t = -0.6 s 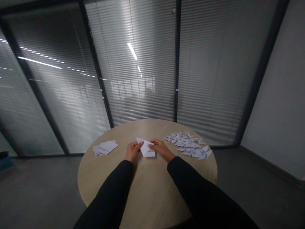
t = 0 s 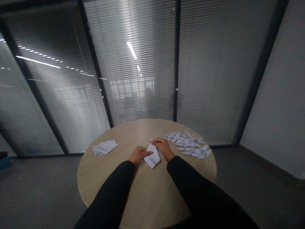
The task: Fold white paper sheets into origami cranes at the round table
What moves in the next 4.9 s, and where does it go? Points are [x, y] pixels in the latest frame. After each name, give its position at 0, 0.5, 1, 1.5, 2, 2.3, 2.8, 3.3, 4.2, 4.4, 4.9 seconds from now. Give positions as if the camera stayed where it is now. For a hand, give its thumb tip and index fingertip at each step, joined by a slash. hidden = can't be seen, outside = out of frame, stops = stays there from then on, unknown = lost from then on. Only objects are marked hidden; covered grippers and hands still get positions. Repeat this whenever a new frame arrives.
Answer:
white folded paper sheet with printed text: [152, 155] [153, 151] [153, 156] [152, 156] [154, 150] [151, 146] [151, 146] [152, 144] stops
left hand: [154, 152]/[152, 156] [154, 155]/[153, 157] [151, 147]/[151, 152] [151, 148]/[151, 152] [150, 147]/[148, 153] [146, 143]/[144, 151] [147, 144]/[147, 150] [151, 149]/[148, 138] [149, 148]/[148, 141] [148, 146]/[148, 141] [144, 142]/[143, 137]
right hand: [150, 142]/[151, 144] [153, 139]/[154, 142] [150, 142]/[152, 145] [153, 141]/[151, 143] [155, 137]/[153, 139] stops

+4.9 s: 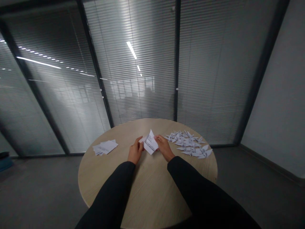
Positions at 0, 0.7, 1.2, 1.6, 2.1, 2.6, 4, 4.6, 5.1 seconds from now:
left hand: [144, 142]/[143, 137] [149, 146]/[149, 144] [150, 147]/[150, 145] [149, 146]/[150, 145] [145, 142]/[146, 144] [148, 145]/[149, 144] [145, 143]/[147, 142] [147, 144]/[148, 143] [143, 141]/[144, 141]
right hand: [154, 137]/[153, 140] [152, 142]/[153, 138] [154, 141]/[154, 137] [155, 142]/[154, 137] [149, 144]/[153, 136] [149, 146]/[151, 133] [149, 145]/[152, 134] [153, 143]/[155, 133] [152, 141]/[152, 136]

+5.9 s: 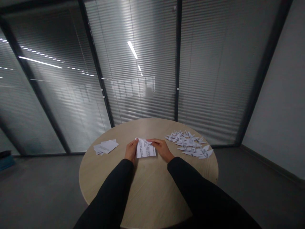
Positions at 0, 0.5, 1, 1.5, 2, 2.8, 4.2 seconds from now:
left hand: [140, 139]/[141, 143] [139, 138]/[141, 141] [143, 141]/[141, 140] [145, 142]/[143, 140] [146, 142]/[144, 139] [146, 143]/[144, 139] [144, 140]/[144, 143]
right hand: [151, 143]/[147, 141] [150, 146]/[144, 146] [149, 144]/[145, 140] [147, 148]/[148, 152] stops

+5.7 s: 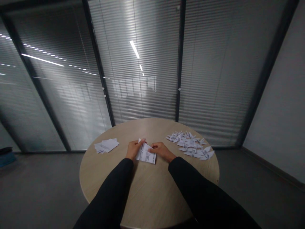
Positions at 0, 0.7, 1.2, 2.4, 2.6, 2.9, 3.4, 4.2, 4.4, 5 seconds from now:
white folded paper sheet with printed text: [146, 153] [145, 153] [146, 152] [142, 150] [137, 148] [146, 152] [146, 151] [144, 151] [145, 150] [151, 150]
left hand: [143, 139]/[145, 144] [145, 140]/[145, 146] [148, 144]/[145, 142] [141, 142]/[136, 139] [136, 140]/[132, 139] [147, 144]/[142, 140] [145, 141]/[145, 143] [137, 139]/[142, 142] [135, 138]/[140, 141] [144, 139]/[146, 141]
right hand: [148, 151]/[150, 152] [147, 151]/[149, 152] [148, 151]/[150, 152] [150, 148]/[151, 151] [152, 145]/[152, 148] [147, 147]/[149, 150] [148, 147]/[149, 150] [148, 148]/[149, 151] [150, 145]/[150, 148] [154, 141]/[154, 145]

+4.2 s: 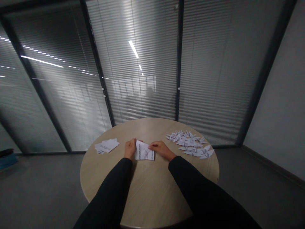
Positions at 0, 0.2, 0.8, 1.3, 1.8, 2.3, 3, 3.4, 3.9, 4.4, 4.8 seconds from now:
white folded paper sheet with printed text: [144, 151] [144, 150] [151, 150] [150, 152] [150, 150] [143, 144] [145, 144] [148, 144] stops
left hand: [136, 139]/[141, 142] [135, 138]/[140, 141] [143, 139]/[145, 141] [151, 149]/[151, 153] [149, 145]/[150, 149] [142, 140]/[144, 143] [148, 145]/[148, 143] [149, 146]/[151, 144] [150, 146]/[151, 147] stops
right hand: [148, 147]/[149, 150] [150, 144]/[150, 147] [154, 141]/[154, 144] [151, 143]/[150, 144] [154, 139]/[150, 136] [150, 149]/[146, 146] [149, 146]/[150, 146] [150, 144]/[153, 143] [150, 145]/[153, 133] [150, 144]/[152, 135] [150, 144]/[152, 136]

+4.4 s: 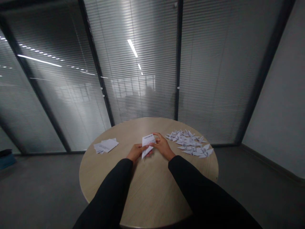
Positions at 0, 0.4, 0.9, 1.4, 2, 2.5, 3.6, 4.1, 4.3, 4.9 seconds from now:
left hand: [149, 146]/[151, 148] [150, 146]/[151, 148] [150, 146]/[151, 149] [152, 149]/[152, 153] [149, 147]/[148, 146] [142, 139]/[140, 139] [147, 144]/[145, 144] [144, 140]/[145, 139] [143, 139]/[144, 139] [140, 137]/[142, 139]
right hand: [150, 144]/[152, 134] [150, 144]/[152, 136] [150, 144]/[152, 139] [150, 146]/[151, 135] [152, 139]/[156, 132] [149, 147]/[150, 142] [147, 148]/[149, 150] [147, 151]/[149, 150] stops

